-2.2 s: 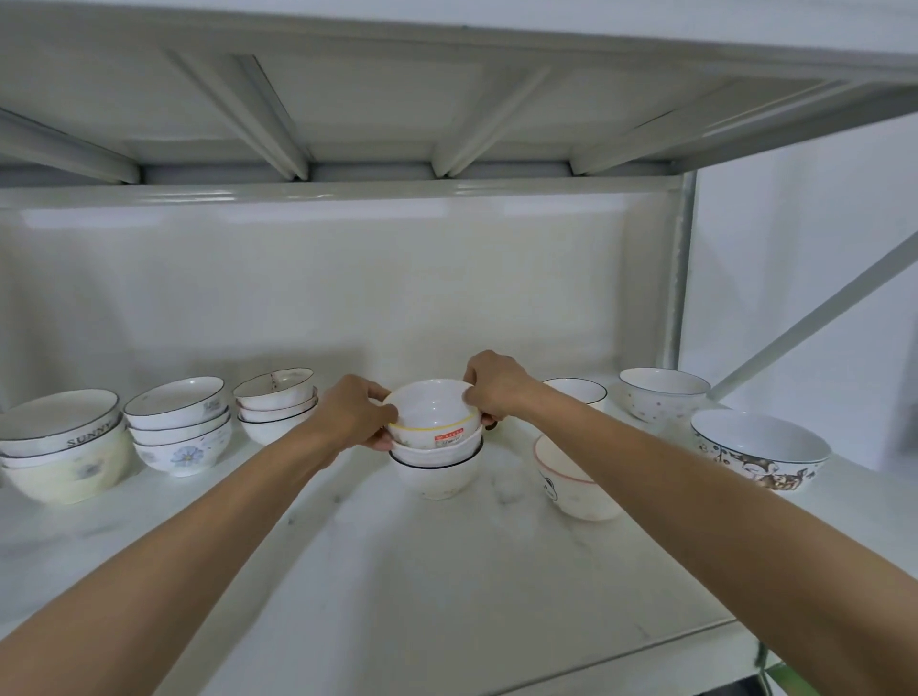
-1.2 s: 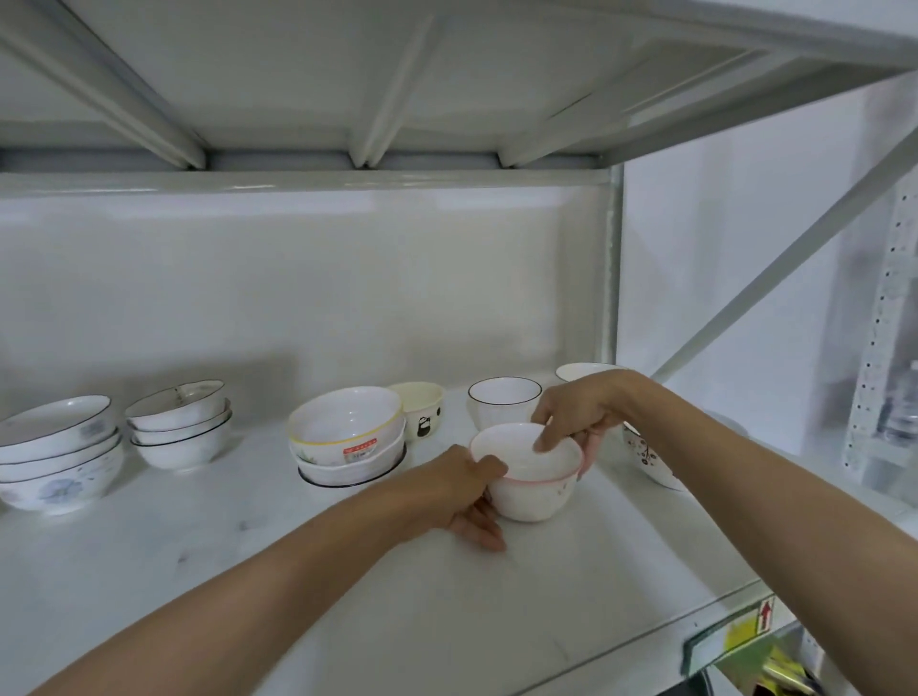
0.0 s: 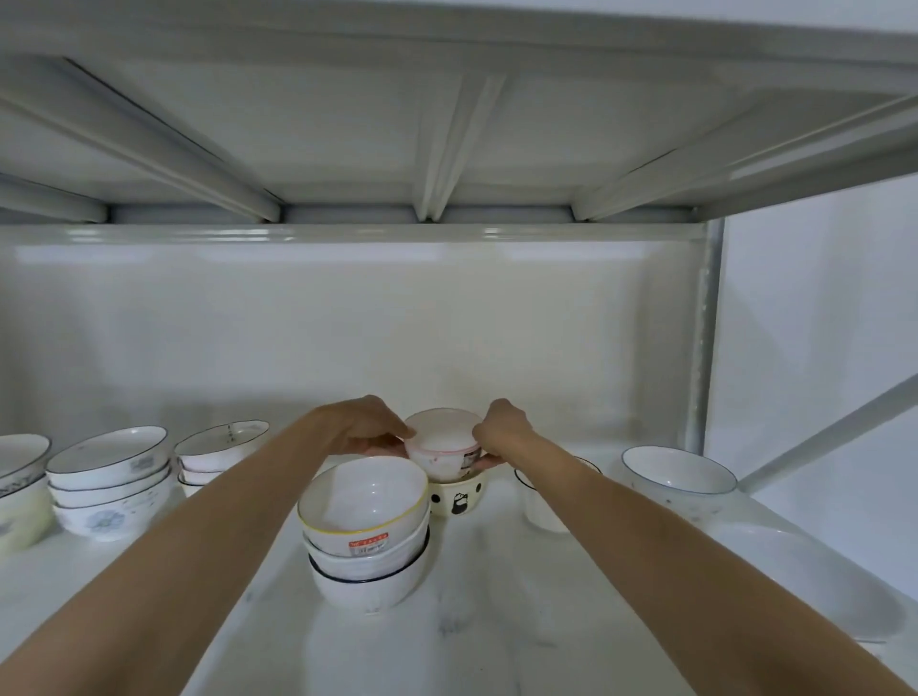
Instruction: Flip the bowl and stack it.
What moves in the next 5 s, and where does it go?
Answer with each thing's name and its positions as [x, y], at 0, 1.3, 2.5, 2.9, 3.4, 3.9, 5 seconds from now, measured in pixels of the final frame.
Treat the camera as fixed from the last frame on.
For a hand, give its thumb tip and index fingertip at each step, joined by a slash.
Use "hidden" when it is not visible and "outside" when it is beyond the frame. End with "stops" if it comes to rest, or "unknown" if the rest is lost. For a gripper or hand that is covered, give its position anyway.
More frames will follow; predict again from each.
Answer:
pink-rimmed bowl: [445, 442] hidden [461, 470] stops
small white black-rimmed bowl: [545, 502] [545, 502] [448, 420] [442, 435] [445, 441] hidden [443, 436]
bowl with dark cartoon pattern: [810, 577] [810, 577] [810, 577] [810, 577] [810, 577] [810, 577] outside
left hand: [413, 438]/[408, 444] [539, 458]/[525, 475] [411, 417]/[409, 412] [407, 437]/[404, 428] [424, 421]/[415, 413] [574, 405]/[573, 412] [709, 450]/[693, 479]
right hand: [485, 435]/[484, 433] [590, 434]/[588, 434] [492, 413]/[486, 412] [489, 435]/[476, 431] [489, 429]/[491, 429] [571, 421]/[568, 427] [786, 472]/[769, 478]

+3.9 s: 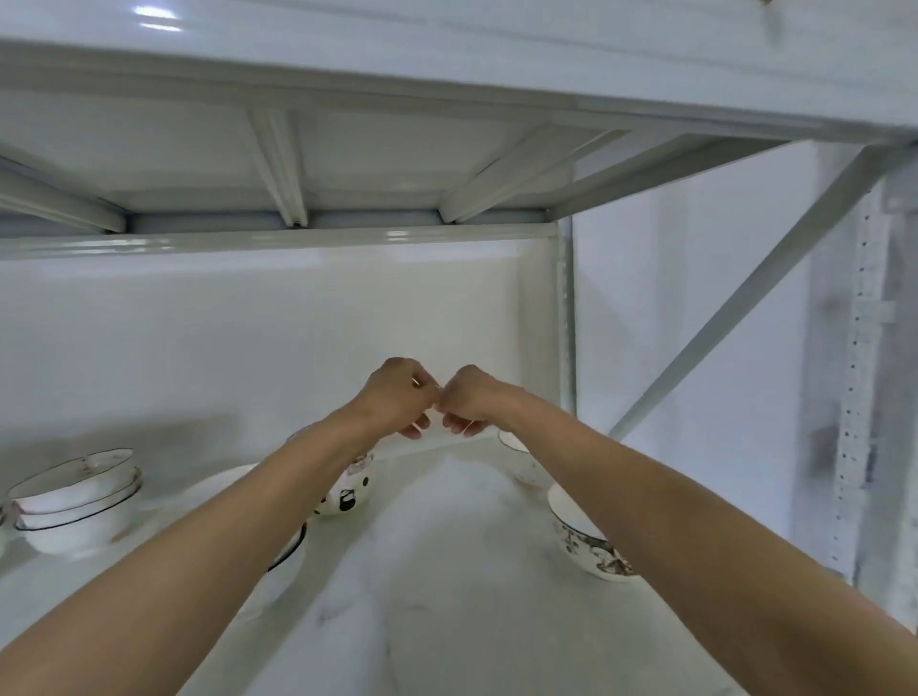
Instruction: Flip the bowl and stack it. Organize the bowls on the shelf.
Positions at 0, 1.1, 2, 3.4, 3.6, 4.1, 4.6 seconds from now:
bowl with dark cartoon pattern: [588, 540] [626, 434] [568, 417] hidden hidden hidden hidden
left hand: [436, 389]/[437, 395] [550, 414]/[543, 441] [502, 431]/[503, 435] outside outside outside outside
right hand: [442, 405]/[442, 411] [613, 425]/[604, 432] [583, 416]/[581, 418] outside outside outside outside

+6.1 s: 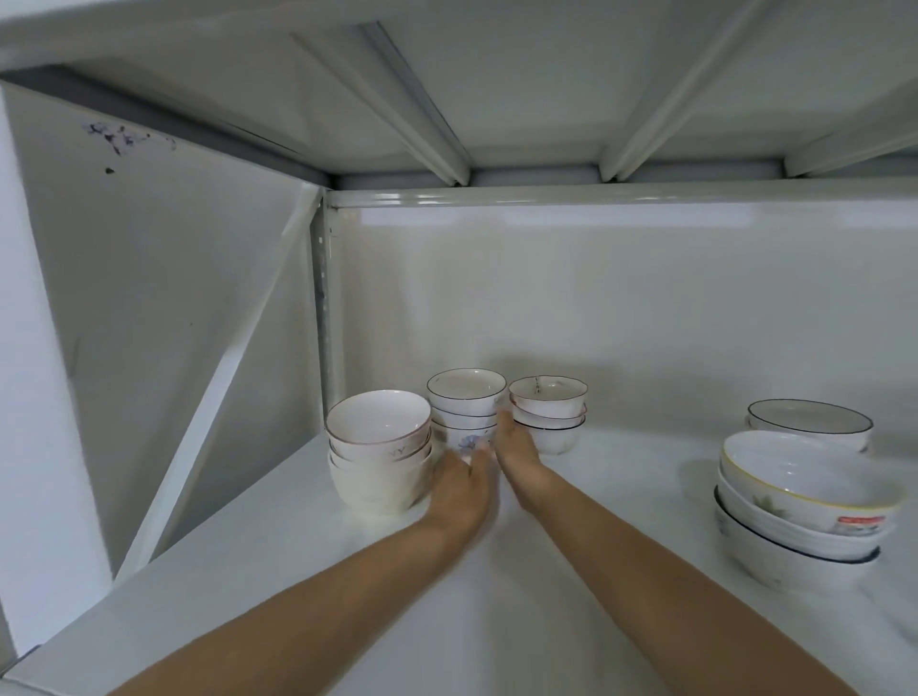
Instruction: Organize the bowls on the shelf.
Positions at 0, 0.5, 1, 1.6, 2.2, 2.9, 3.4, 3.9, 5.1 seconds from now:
blue-flowered bowl stack: [466, 410] [466, 407] [489, 442] [492, 458] stops
red-rimmed white bowl stack: [548, 412] [548, 412] [548, 412] [548, 412] [548, 412] [551, 406] [593, 434] [602, 470] [590, 473]
left hand: [481, 438]/[476, 446] [466, 407]/[444, 424] [468, 426]/[471, 448] [470, 472]/[473, 500] [579, 445]/[549, 443] [545, 400]/[520, 409] [577, 413]/[567, 440] [592, 442]/[581, 462] [775, 514]/[753, 546]
right hand: [498, 400]/[473, 435] [498, 396]/[484, 405] [546, 429]/[514, 446] [562, 445]/[542, 470] [614, 422]/[597, 432] [591, 403]/[562, 413] [644, 437]/[631, 456] [671, 492]/[643, 499] [875, 541]/[824, 523]

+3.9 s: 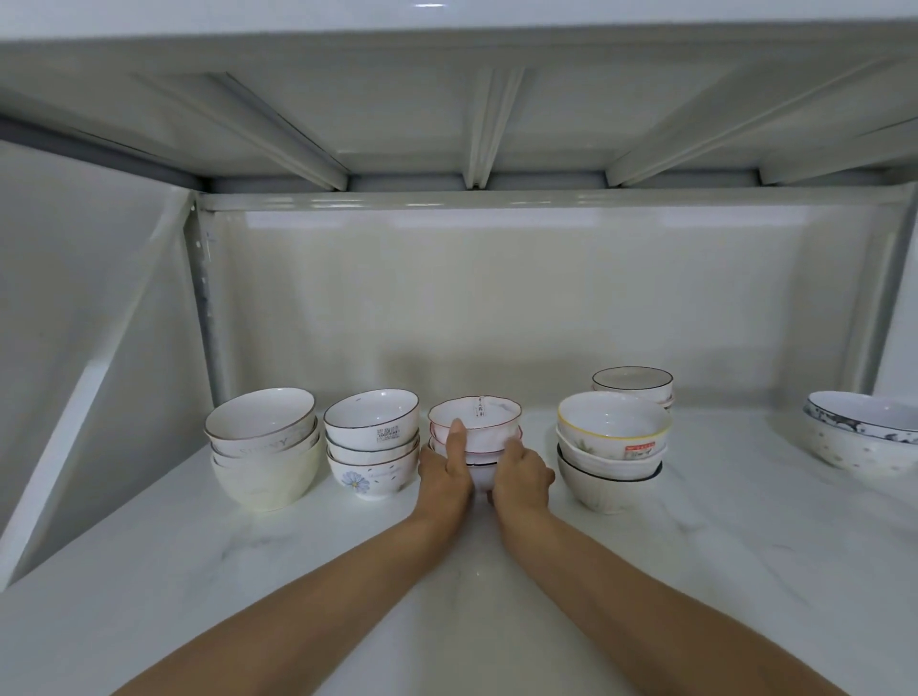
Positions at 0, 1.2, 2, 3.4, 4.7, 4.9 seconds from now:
yellow-rimmed bowl with red sticker: [612, 425] [609, 421] [578, 410] stops
stack of two white bowls: [610, 481] [611, 477] [581, 460] stops
pink-rimmed bowl: [664, 403] [664, 403] [664, 403] [675, 440] stops
small white black-rimmed bowl: [633, 383] [633, 383] [633, 383] [665, 409] stops
cream bowl with black dots: hidden [679, 434] [679, 434] [684, 468] [672, 468] [672, 468]
bowl with dark cartoon pattern: [863, 415] [863, 415] [863, 415] [863, 415] [822, 418] [820, 418]
white speckled bowl: [859, 452] [859, 452] [859, 452] [859, 452] [831, 459] [826, 459]
left hand: [456, 413]/[457, 434] [590, 452]/[586, 482] [608, 483]/[616, 497] [713, 476]/[672, 441] [846, 409]/[842, 437] [846, 415]/[832, 443]
right hand: [526, 448]/[510, 459] [658, 462]/[630, 455] [667, 446]/[655, 455] [723, 419]/[684, 441] outside/[883, 438] [914, 426]/[882, 438]

